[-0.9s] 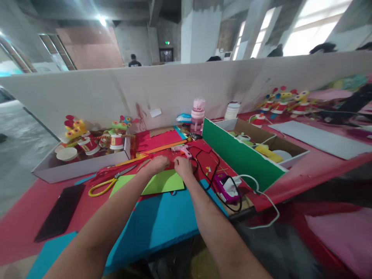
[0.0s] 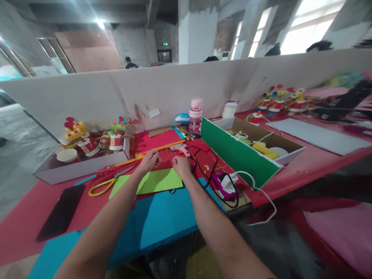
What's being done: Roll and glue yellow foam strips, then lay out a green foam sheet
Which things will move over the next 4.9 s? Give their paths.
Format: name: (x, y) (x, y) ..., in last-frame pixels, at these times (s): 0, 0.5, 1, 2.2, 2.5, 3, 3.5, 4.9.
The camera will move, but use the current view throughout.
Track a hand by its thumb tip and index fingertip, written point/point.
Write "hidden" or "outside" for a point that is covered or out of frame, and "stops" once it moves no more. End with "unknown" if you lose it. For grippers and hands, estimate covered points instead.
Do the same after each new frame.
left hand: (158, 156)/(157, 158) (139, 165)/(138, 169) (137, 163)/(137, 168) (165, 173)/(167, 175) (157, 180)/(158, 185) (152, 179)/(160, 178) (157, 179)/(162, 178) (162, 176)/(162, 178)
right hand: (175, 161)/(173, 162) (174, 161)/(172, 163) (174, 161)/(172, 163) (172, 163)/(171, 164) (173, 162)/(171, 164) (169, 161)/(169, 162) (168, 164)/(169, 167) (168, 165)/(168, 167)

